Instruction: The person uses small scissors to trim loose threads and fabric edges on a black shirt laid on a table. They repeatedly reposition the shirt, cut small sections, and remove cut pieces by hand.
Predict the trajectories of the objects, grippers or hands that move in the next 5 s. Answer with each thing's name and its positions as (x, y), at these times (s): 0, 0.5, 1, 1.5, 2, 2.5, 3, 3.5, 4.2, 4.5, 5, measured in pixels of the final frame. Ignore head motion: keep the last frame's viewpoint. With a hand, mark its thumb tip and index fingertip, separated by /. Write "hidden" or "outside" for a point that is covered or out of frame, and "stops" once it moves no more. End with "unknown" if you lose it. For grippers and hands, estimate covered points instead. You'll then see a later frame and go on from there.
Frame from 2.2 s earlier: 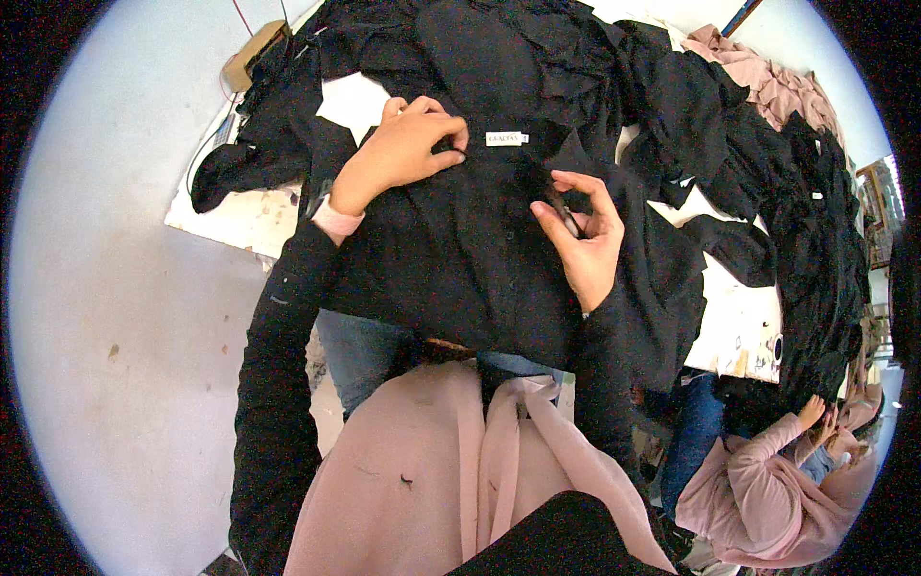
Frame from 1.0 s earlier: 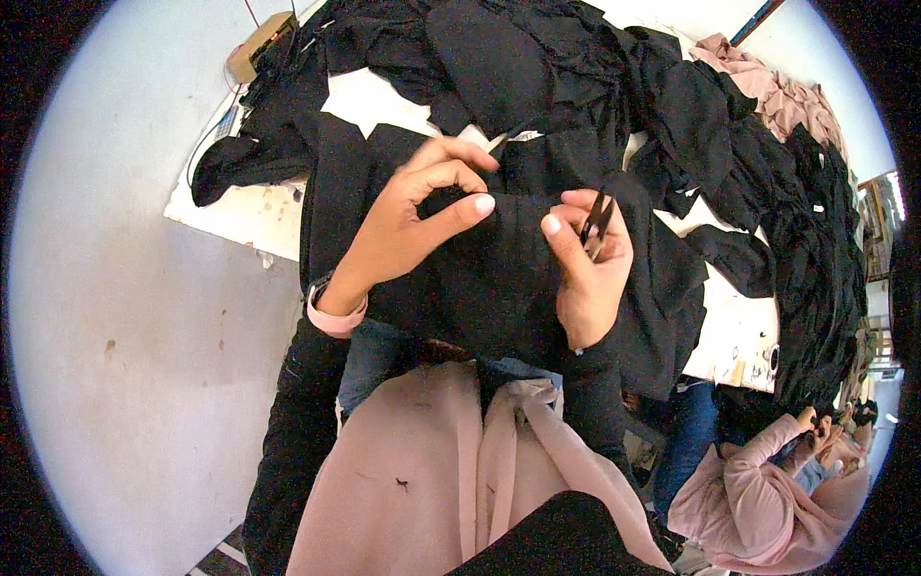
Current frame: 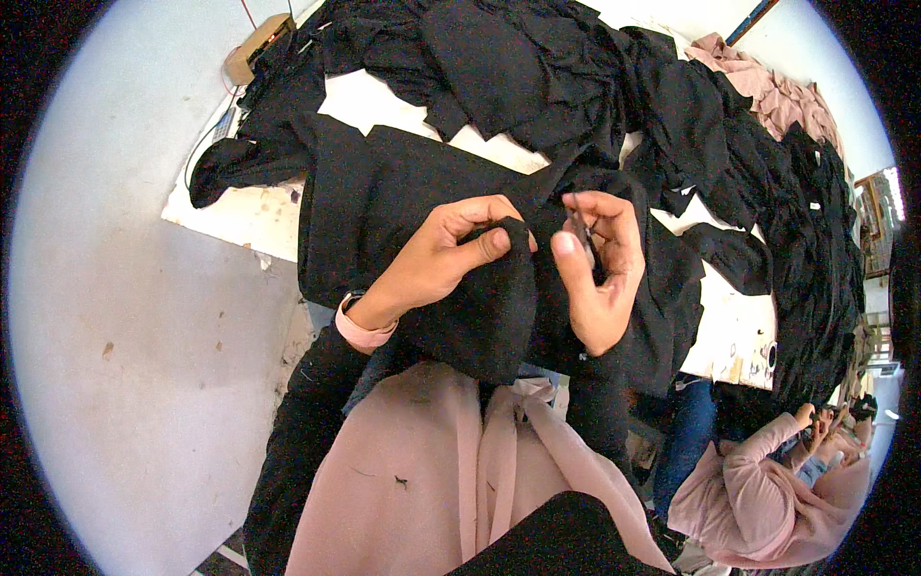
black button-up shirt: (489, 281) (492, 286) (499, 267) (482, 260) (502, 261) (507, 272) (511, 286) (507, 283) (500, 299) (500, 299) (510, 301)
small black thread scissors: (583, 239) (560, 243) (611, 365) (608, 244) (625, 233) (613, 252) (627, 200) (579, 384) (571, 271) (569, 278) (637, 275)
left hand: (519, 243)/(524, 247) (517, 234)/(517, 235) (496, 199)/(492, 197) (350, 204)/(380, 194) (505, 161)/(518, 150) (522, 169)/(542, 184) (548, 199)/(551, 236) (537, 180)/(552, 205) (562, 212)/(568, 233) (567, 214)/(565, 242) (556, 210)/(564, 228)
right hand: (547, 228)/(559, 214) (547, 248)/(558, 235) (557, 372)/(565, 366) (583, 221)/(584, 199) (618, 237)/(603, 210) (593, 257)/(612, 223) (605, 197)/(617, 182) (566, 377)/(544, 362) (577, 281)/(572, 248) (577, 285)/(571, 253) (595, 278)/(630, 240)

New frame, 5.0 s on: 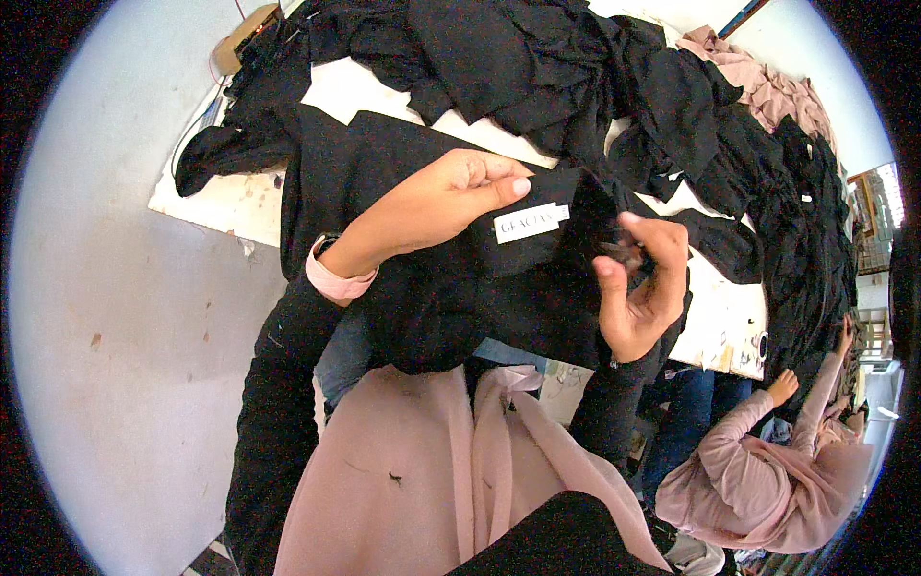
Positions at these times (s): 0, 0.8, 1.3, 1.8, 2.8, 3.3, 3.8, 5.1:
black button-up shirt: (489, 281) (493, 273) (490, 265) (499, 259) (512, 263) (526, 294) (532, 292) (519, 288)
small black thread scissors: (619, 252) (589, 236) (604, 235) (608, 216) (605, 254) (601, 243) (574, 241) (565, 255)
left hand: (534, 187)/(545, 207) (524, 178)/(539, 190) (513, 154)/(524, 160) (485, 201)/(508, 174) (476, 148)/(521, 193) (498, 190)/(542, 199) (516, 215)/(548, 196) (507, 182)/(543, 164)
right hand: (576, 256)/(611, 215) (575, 244)/(592, 218) (567, 230)/(609, 200) (615, 212)/(617, 184) (583, 235)/(588, 231) (591, 251)/(611, 221) (573, 256)/(593, 227) (556, 266)/(578, 245)

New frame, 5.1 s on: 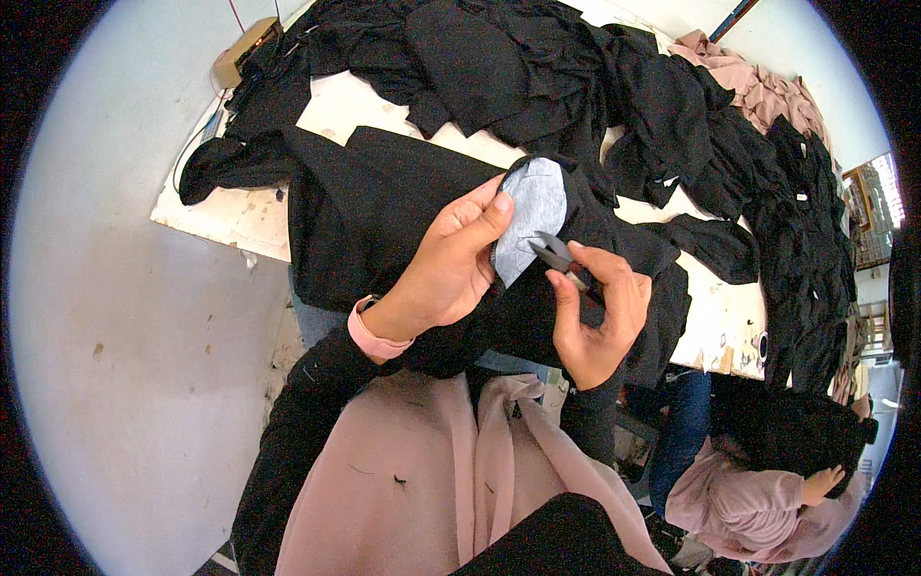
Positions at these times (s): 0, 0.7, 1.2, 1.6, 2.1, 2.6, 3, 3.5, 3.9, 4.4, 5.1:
black button-up shirt: (518, 295) (490, 247) (472, 269) (474, 284) (491, 275) (503, 298) (510, 287) (511, 288) (486, 266) (533, 251) (499, 267)
small black thread scissors: (563, 262) (609, 250) (531, 237) (533, 244) (563, 238) (571, 281) (589, 292) (573, 288) (565, 264) (469, 281) (579, 283)
left hand: (505, 192)/(539, 174) (507, 135)/(492, 92) (491, 198)/(458, 214) (444, 207)/(470, 209) (458, 229)/(482, 224) (493, 260)/(485, 228) (478, 255)/(467, 229) (476, 257)/(466, 229) (376, 234)/(369, 203) (473, 204)/(490, 185) (469, 193)/(483, 181)
right hand: (554, 274)/(575, 252) (581, 232)/(601, 229) (495, 210)/(495, 207) (487, 229)/(505, 222) (522, 229)/(526, 241) (529, 253)/(549, 232) (560, 276)/(566, 267) (540, 275)/(544, 273) (536, 237)/(545, 232) (468, 282)/(474, 242) (536, 258)/(549, 247)

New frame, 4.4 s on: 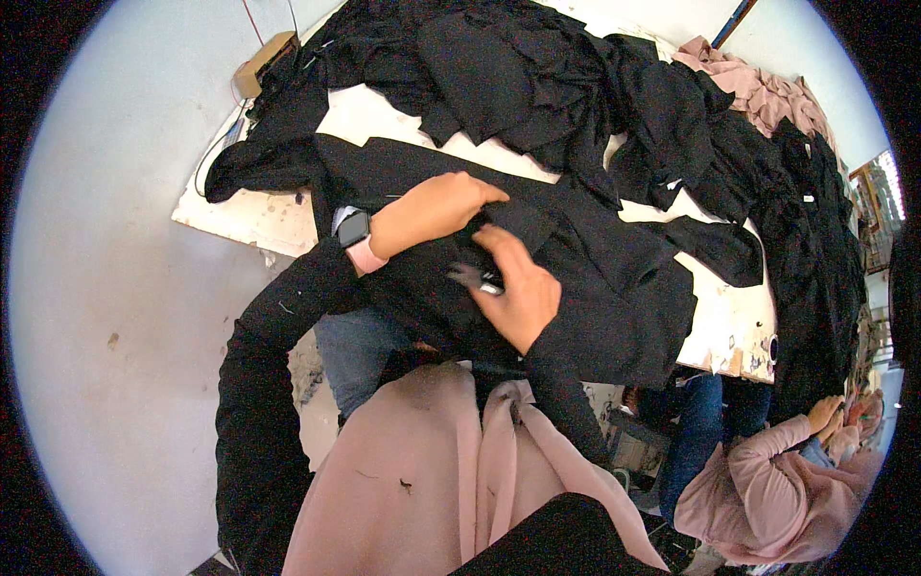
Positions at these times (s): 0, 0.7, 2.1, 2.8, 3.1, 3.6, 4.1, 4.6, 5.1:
black button-up shirt: (540, 252) (506, 264) (544, 261) (534, 267) (473, 248) (461, 243) (523, 247) (523, 214) (482, 227)
small black thread scissors: (478, 281) (583, 279) (647, 254) (598, 266) (538, 264) (448, 263) (686, 194) (621, 239) (590, 265)
left hand: (482, 208)/(499, 191) (476, 193)/(490, 184) (520, 252)/(491, 177) (505, 251)/(488, 187) (537, 132)/(555, 80) (370, 255)/(348, 281) (465, 306)/(507, 242) (399, 146)/(466, 110) (342, 160)/(404, 143)
right hand: (478, 282)/(483, 242) (541, 256)/(553, 245) (615, 230)/(613, 228) (560, 243)/(569, 240) (579, 218)/(586, 211) (427, 247)/(436, 225) (669, 169)/(668, 161) (574, 214)/(575, 210) (557, 249)/(568, 238)

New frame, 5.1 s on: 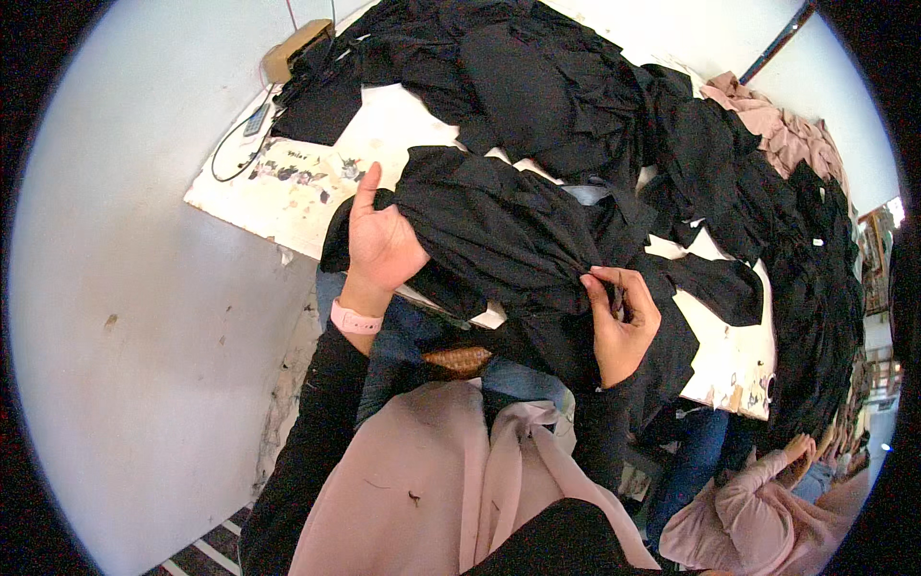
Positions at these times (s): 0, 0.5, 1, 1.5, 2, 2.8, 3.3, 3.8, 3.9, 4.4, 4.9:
black button-up shirt: (518, 252) (499, 251) (500, 261) (502, 265) (502, 267) (495, 258) (503, 256) (509, 272) (516, 283) (518, 279) (519, 276)
small black thread scissors: (617, 300) (551, 269) (582, 277) (525, 233) (524, 226) (516, 365) (582, 369) (574, 261) (565, 256) (560, 271) (586, 260)
left hand: (379, 163)/(447, 155) (452, 246)/(459, 192) (426, 241)/(449, 205) (429, 236)/(453, 204) (420, 235)/(455, 196) (341, 198)/(409, 171) (303, 242)/(392, 191) (437, 313)/(495, 265) (465, 282)/(507, 274) unknown
right hand: (587, 281)/(599, 271) (531, 248)/(540, 211) (558, 272)/(581, 246) (539, 244)/(540, 225) (545, 235)/(539, 217) (518, 341)/(516, 324) (551, 314)/(572, 301) (553, 277)/(584, 233) (558, 271)/(575, 240) (570, 276)/(574, 249) (591, 257)/(598, 238)

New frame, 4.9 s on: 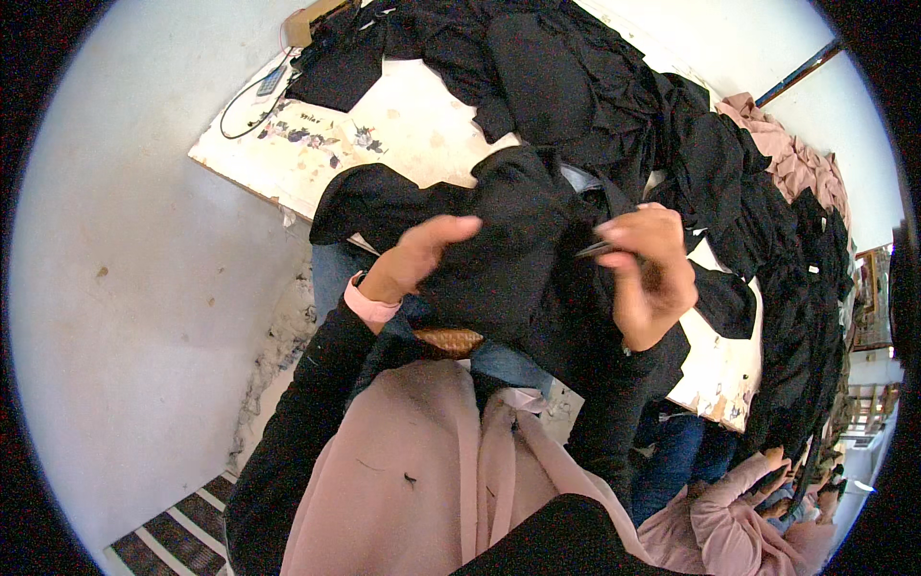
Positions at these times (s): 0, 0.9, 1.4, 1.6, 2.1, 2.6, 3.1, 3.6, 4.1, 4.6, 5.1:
black button-up shirt: (525, 259) (512, 239) (517, 231) (527, 225) (527, 260) (537, 195) (564, 229) (557, 218) (521, 226) (510, 235) (511, 238)
small black thread scissors: (599, 248) (692, 250) (643, 253) (647, 249) (479, 302) (665, 289) (660, 311) (656, 280) (513, 361) (614, 283) (600, 277)
left hand: (456, 218)/(498, 220) (370, 173)/(409, 160) (382, 172)/(370, 138) (338, 154)/(298, 126) (451, 294)/(470, 263) (373, 95)/(412, 45) (557, 219)/(494, 97) (519, 191)/(500, 93) (446, 198)/(410, 127) (408, 163)/(442, 129) (400, 159)/(455, 126)
right hand: (603, 246)/(613, 227) (717, 249)/(696, 251) (623, 225)/(624, 230) (623, 211)/(626, 206) (402, 306)/(384, 266) (666, 265)/(672, 244) (618, 258)/(641, 243) (623, 246)/(625, 247) (489, 325)/(503, 303) (608, 291)/(625, 276) (599, 286)/(612, 276)

